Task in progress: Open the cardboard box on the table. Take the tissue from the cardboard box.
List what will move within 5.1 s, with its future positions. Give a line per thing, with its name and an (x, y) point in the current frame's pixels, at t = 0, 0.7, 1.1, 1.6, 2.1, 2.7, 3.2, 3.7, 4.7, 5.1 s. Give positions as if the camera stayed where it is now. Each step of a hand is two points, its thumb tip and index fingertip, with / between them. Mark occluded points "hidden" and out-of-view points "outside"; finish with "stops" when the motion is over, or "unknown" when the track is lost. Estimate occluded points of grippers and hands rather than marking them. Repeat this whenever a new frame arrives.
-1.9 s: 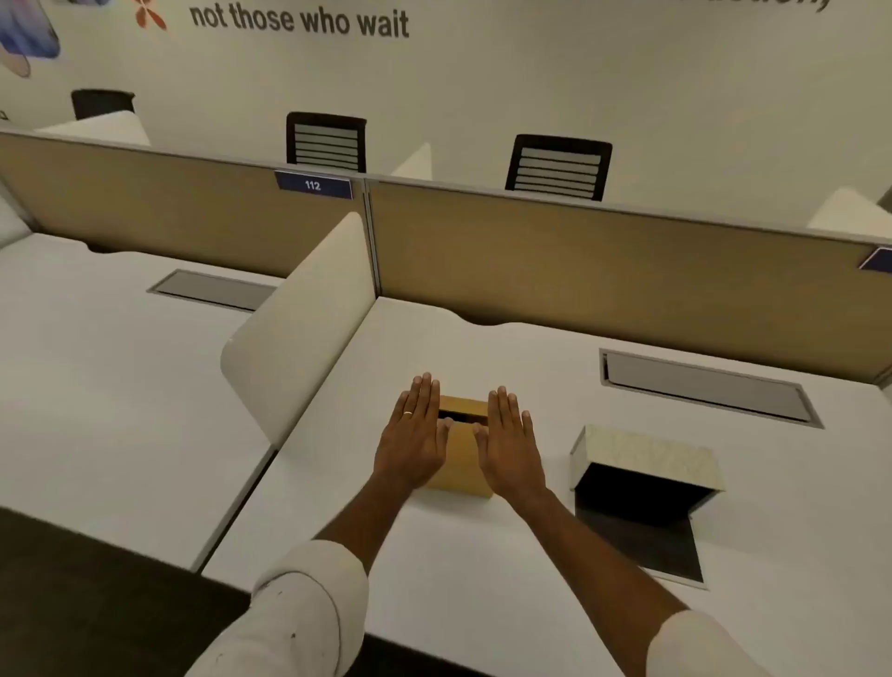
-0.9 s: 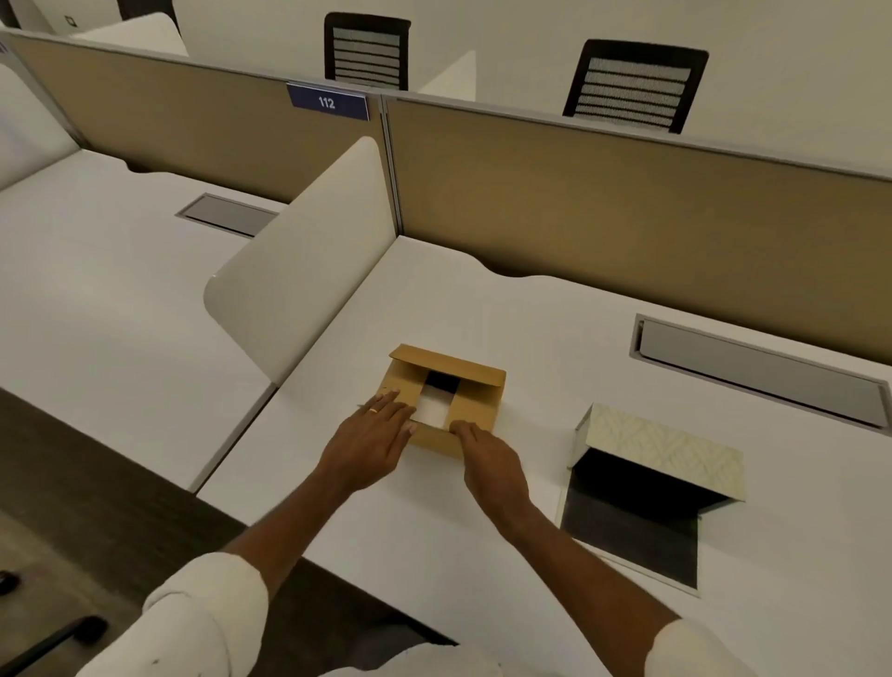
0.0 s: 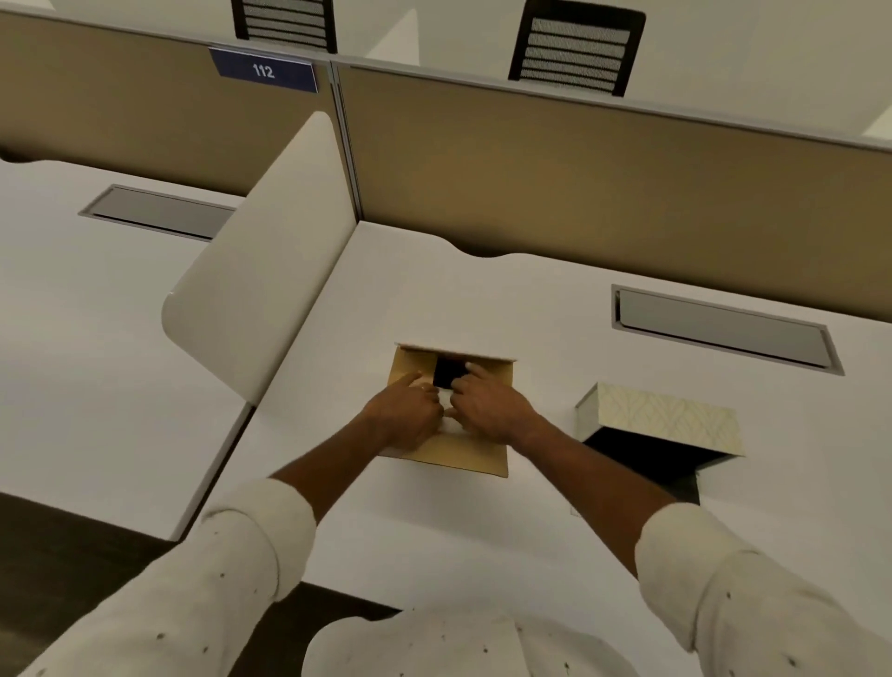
brown cardboard box: (449, 410) (452, 398) (451, 406) (449, 408) (435, 397) stops
stack of white tissues: (446, 406) (446, 406) (446, 406) (446, 406) (446, 406) (443, 423) (438, 427) (436, 428) (428, 381) (437, 356)
left hand: (439, 424)/(436, 416) (414, 430)/(435, 332) (413, 433)/(435, 342) (416, 431)/(433, 350) (438, 374)/(451, 358) (434, 436)/(434, 413) (441, 435)/(438, 408) (433, 442)/(437, 416) (398, 407)/(412, 362) (407, 362)/(407, 319)
right hand: (450, 409)/(458, 407) (480, 418)/(487, 339) (480, 405)/(495, 340) (468, 408)/(494, 366) (462, 392)/(464, 374) (448, 427)/(464, 418) (444, 431)/(454, 425) (442, 432)/(447, 424) (454, 411)/(463, 348) (477, 357)/(491, 337)

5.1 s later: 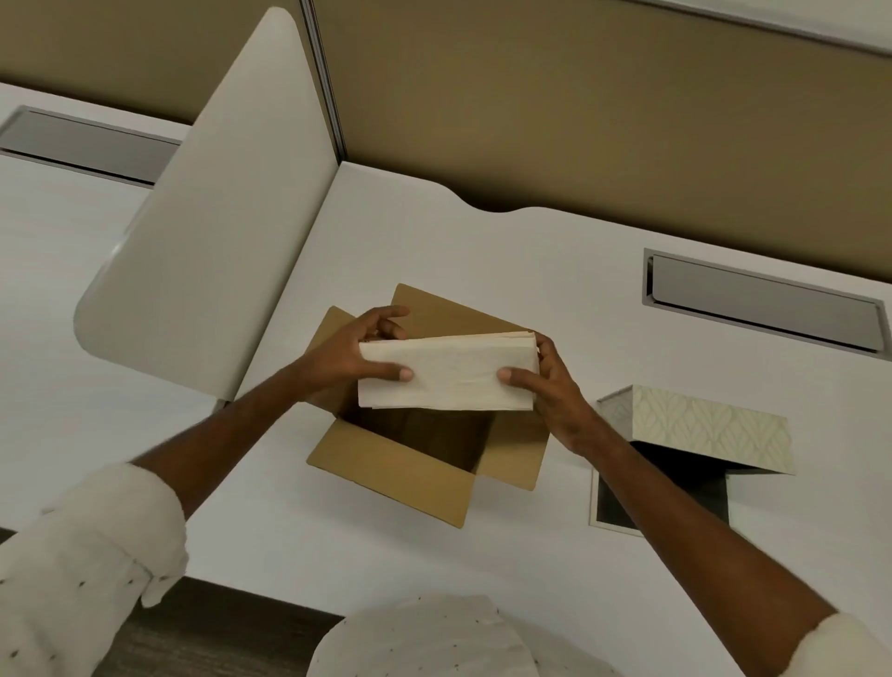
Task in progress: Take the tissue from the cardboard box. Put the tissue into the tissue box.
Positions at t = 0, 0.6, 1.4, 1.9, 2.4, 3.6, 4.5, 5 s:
stack of white tissues: (447, 373) (477, 414) (704, 545) (703, 507) (698, 502) (693, 496) (725, 512) (705, 508)
cream patterned tissue box: (693, 447) (693, 447) (693, 447) (693, 447) (693, 447) (693, 447) (726, 445) (703, 438)
left hand: (409, 375)/(408, 313) (416, 360)/(430, 378) (646, 471)/(622, 473) (658, 468)/(645, 471) (635, 460)/(605, 468) (625, 471)/(608, 465) (725, 564)/(713, 511) (716, 570)/(697, 508)
right hand: (498, 373)/(512, 337) (538, 386)/(540, 376) (768, 544)/(740, 531) (745, 497)/(735, 486) (754, 499)/(736, 486) (752, 496)/(736, 486) (796, 449)/(801, 416) (722, 453)/(726, 409)

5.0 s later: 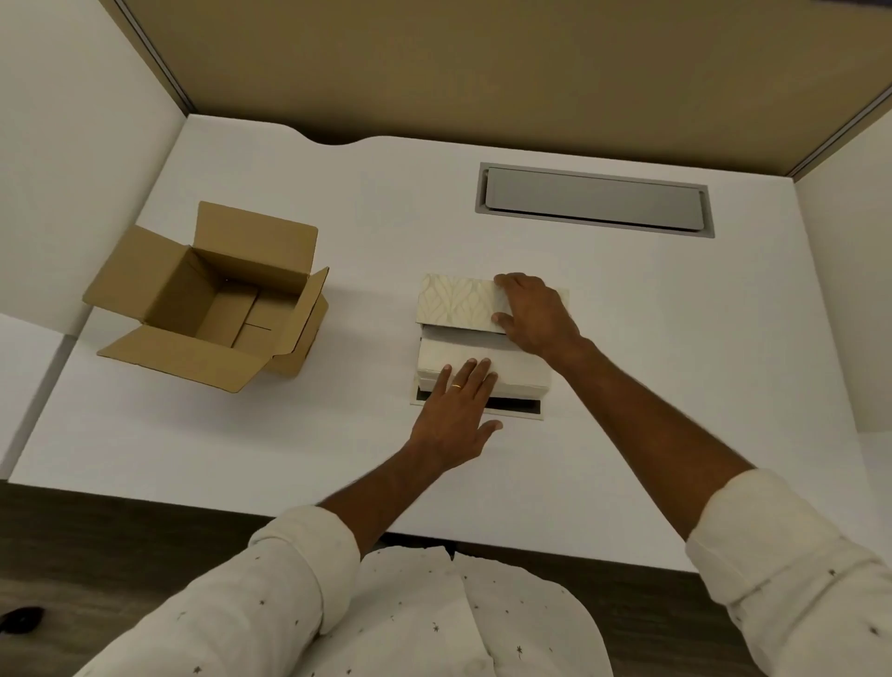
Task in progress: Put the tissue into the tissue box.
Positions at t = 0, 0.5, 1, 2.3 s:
cream patterned tissue box: (485, 307) (484, 340) (485, 349) (484, 363)
left hand: (499, 420)/(489, 372) (489, 429)/(487, 376) (467, 412)/(467, 363) (460, 418)/(442, 365)
right hand: (497, 316)/(502, 278) (516, 364)/(499, 321) (514, 394)/(493, 352) (507, 413)/(533, 374)

